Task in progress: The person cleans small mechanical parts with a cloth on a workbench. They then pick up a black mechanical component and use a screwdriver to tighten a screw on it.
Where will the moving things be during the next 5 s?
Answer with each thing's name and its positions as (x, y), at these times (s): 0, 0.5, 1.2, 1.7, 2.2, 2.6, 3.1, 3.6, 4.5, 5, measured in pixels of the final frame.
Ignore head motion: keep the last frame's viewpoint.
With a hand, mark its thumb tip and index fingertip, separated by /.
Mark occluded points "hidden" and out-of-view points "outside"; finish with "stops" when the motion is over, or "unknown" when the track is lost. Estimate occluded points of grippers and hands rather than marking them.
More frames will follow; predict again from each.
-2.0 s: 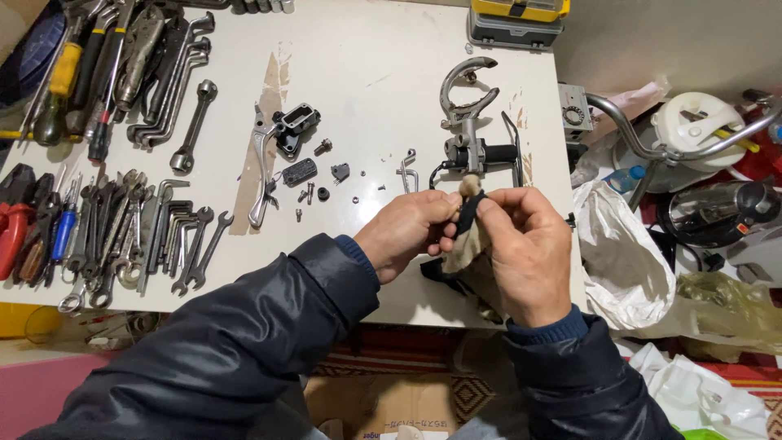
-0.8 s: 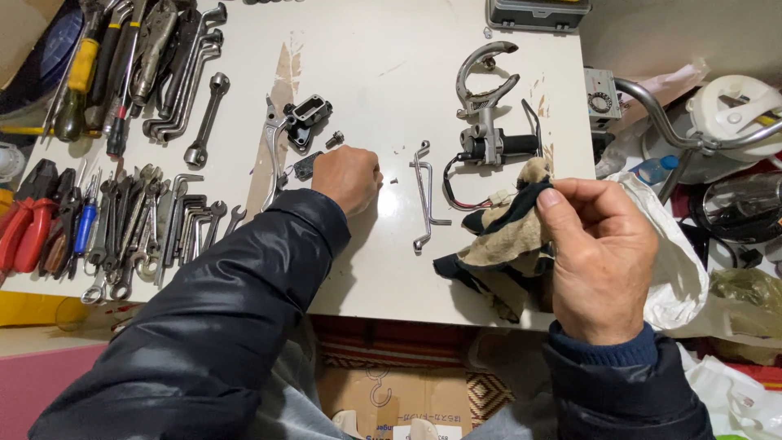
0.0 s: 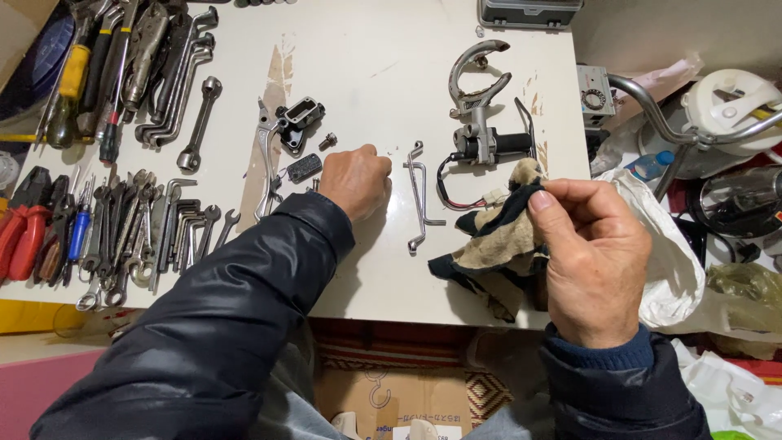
beige and black cloth: (502, 241) (500, 241) (489, 242) (477, 246) (474, 253) (469, 254) (471, 256) (470, 257) (470, 261) (476, 256)
left hand: (381, 173)/(375, 180) (378, 173)/(375, 183) (456, 185)/(465, 182) (475, 206)/(469, 216) (469, 217)/(472, 227) (465, 214)/(470, 223) (470, 217)/(473, 231) (466, 210)/(470, 228) (465, 228)/(470, 236) (374, 226)/(369, 226)
right hand: (538, 197)/(544, 190) (532, 199)/(538, 191) (515, 199)/(516, 192) (488, 208)/(488, 203) (485, 218)/(485, 212) (479, 222)/(478, 215) (480, 227)/(479, 220) (479, 224)/(474, 219) (480, 233)/(476, 229) (511, 232)/(505, 220)

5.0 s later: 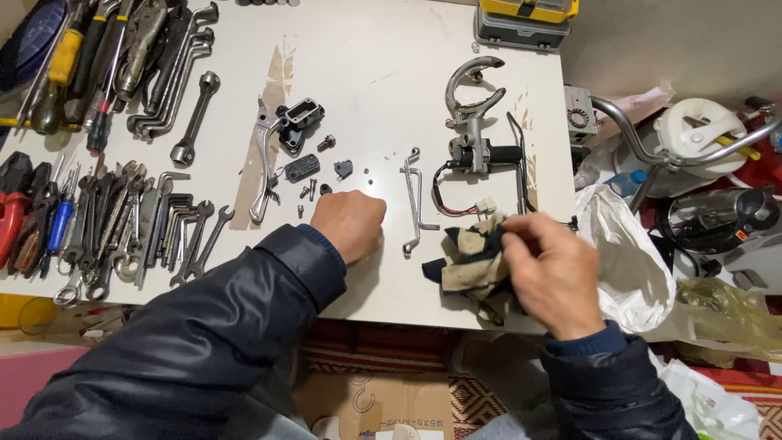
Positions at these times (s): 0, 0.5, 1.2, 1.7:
beige and black cloth: (474, 259) (471, 257) (576, 171) hidden
left hand: (372, 228)/(367, 228) (371, 220)/(370, 223) (362, 196)/(363, 193) (245, 113)/(233, 92)
right hand: (508, 238)/(502, 226) (485, 270)/(478, 260) (654, 135)/(678, 106) unknown

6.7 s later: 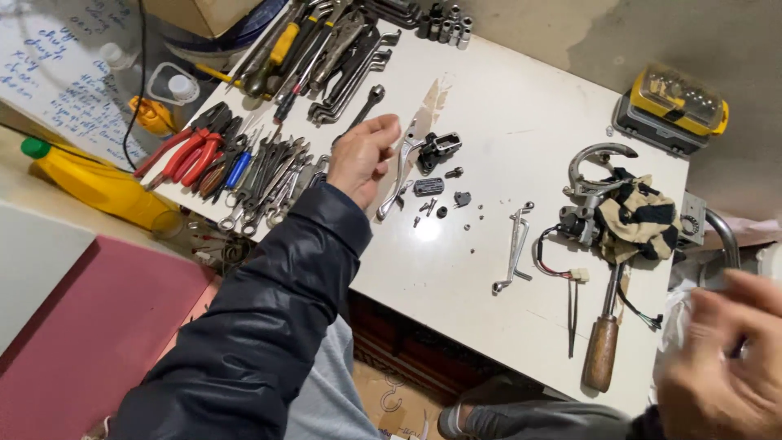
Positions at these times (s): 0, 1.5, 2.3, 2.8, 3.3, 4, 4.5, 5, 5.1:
black rectangular reservoir lid: (428, 187) (428, 187) (428, 187) (438, 187) (446, 177) (459, 135) (456, 141) stops
left hand: (400, 128)/(395, 121) (440, 134)/(434, 143) (427, 140)/(428, 141) (433, 191)/(431, 176) (443, 188)/(431, 183) (459, 141)/(444, 139) (452, 148)/(443, 141) stops
right hand: (703, 293)/(697, 313) (606, 258)/(606, 270) (606, 259)/(606, 270) (596, 256)/(594, 267) (591, 256)/(588, 266) (583, 262)/(580, 268) (576, 265)/(575, 267) (572, 268)/(570, 268) (570, 268)/(570, 268)

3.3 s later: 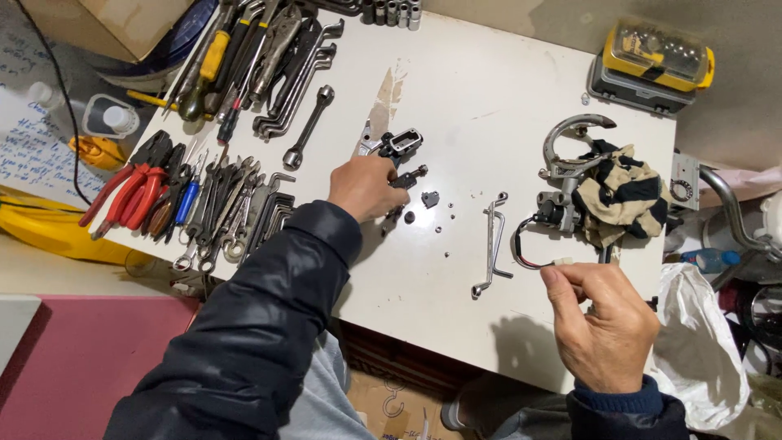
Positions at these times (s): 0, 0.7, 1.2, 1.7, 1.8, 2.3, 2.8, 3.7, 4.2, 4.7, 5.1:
black brake master cylinder body: (400, 147) (400, 147) (407, 143) (406, 144) (407, 144) (426, 133) (535, 252) (525, 262) (513, 248) stops
black rectangular reservoir lid: (402, 181) (411, 131) (411, 137) (410, 138) (410, 139) (434, 127) (556, 247) (551, 255) (542, 250) stops
left hand: (399, 195)/(388, 189) (411, 139)/(395, 138) (407, 145)/(397, 139) (407, 150)/(397, 144) (405, 150)/(397, 146) (435, 141)/(425, 126) (555, 275)/(556, 236) (531, 241)/(539, 234) (533, 240)/(527, 217) (536, 246)/(527, 217) (536, 247)/(529, 216)
right hand: (553, 266)/(550, 276) (543, 274)/(541, 280) (538, 277)/(537, 278) (534, 280)/(532, 278) (531, 280)/(533, 279) (532, 273)/(538, 268) (562, 249)/(565, 231) (559, 254)/(567, 219) (535, 264)/(552, 236) (539, 263)/(559, 229) (541, 265)/(561, 234)

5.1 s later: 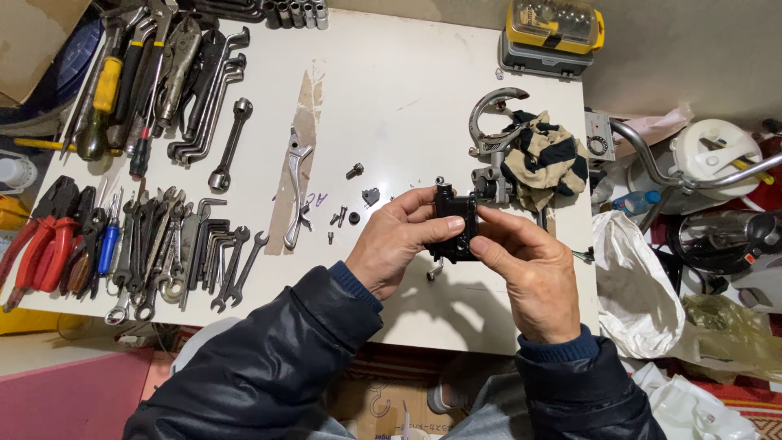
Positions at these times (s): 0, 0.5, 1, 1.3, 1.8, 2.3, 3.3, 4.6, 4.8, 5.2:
black brake master cylinder body: (452, 227) (455, 229) (392, 190) (326, 179) (329, 201) (333, 198) (341, 202) (385, 210) stops
black rectangular reservoir lid: (470, 225) (467, 215) (384, 163) (317, 152) (324, 171) (328, 168) (339, 173) (393, 196) stops
small silver screw: (394, 208) (394, 208) (394, 208) (394, 208) (394, 208) (394, 208) (403, 193) (413, 194) (416, 182) (405, 190)
left hand: (462, 224)/(454, 194) (471, 224)/(466, 197) (389, 164)/(398, 168) (323, 152)/(332, 163) (328, 174)/(331, 166) (328, 171)/(330, 165) (342, 178)/(343, 169) (396, 209)/(381, 181) (394, 209)/(379, 180) (395, 220)/(377, 179)
right hand: (471, 239)/(485, 206) (470, 236)/(476, 212) (467, 236)/(465, 222) (432, 253)/(431, 246) (396, 250)/(397, 244) (399, 220)/(401, 214) (401, 189)/(406, 186) (430, 169)/(430, 166) (424, 170)/(422, 169) (406, 187)/(408, 187)

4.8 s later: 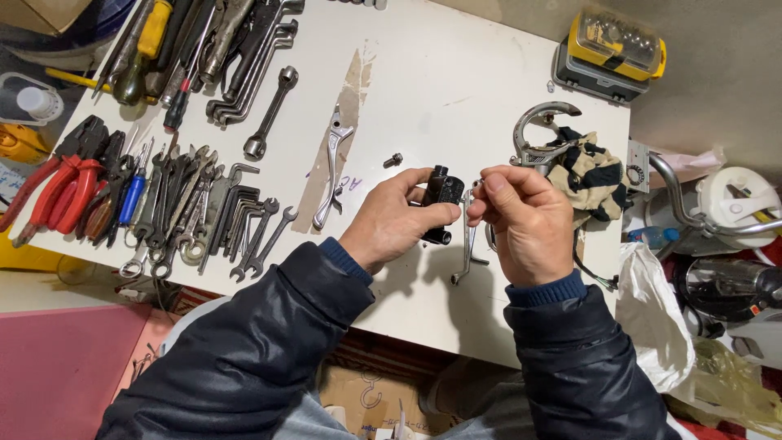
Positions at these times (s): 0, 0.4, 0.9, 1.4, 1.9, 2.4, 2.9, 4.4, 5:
black brake master cylinder body: (439, 208) (439, 208) (441, 214) (439, 210) (440, 209) (436, 208) (436, 205) (411, 187) (416, 187)
black rectangular reservoir lid: (451, 196) (451, 200) (451, 208) (448, 205) (450, 205) (446, 204) (446, 203) (411, 156) (414, 157)
small silver screw: (475, 185) (461, 191) hidden hidden hidden hidden hidden (405, 144) (408, 143)
left hand: (453, 209)/(434, 176) (453, 220)/(434, 175) (457, 231)/(441, 188) (458, 230)/(434, 184) (468, 229)/(432, 183) (467, 226)/(431, 183) (463, 225)/(427, 179) (426, 164)/(406, 155) (430, 163)/(414, 159)
right hand: (491, 174)/(487, 172) (467, 188)/(467, 188) (460, 193)/(464, 194) (461, 192)/(464, 194) (465, 184)/(468, 199) (457, 187)/(463, 195) (463, 191)/(461, 189) (424, 249)/(427, 247) (467, 206)/(460, 207)

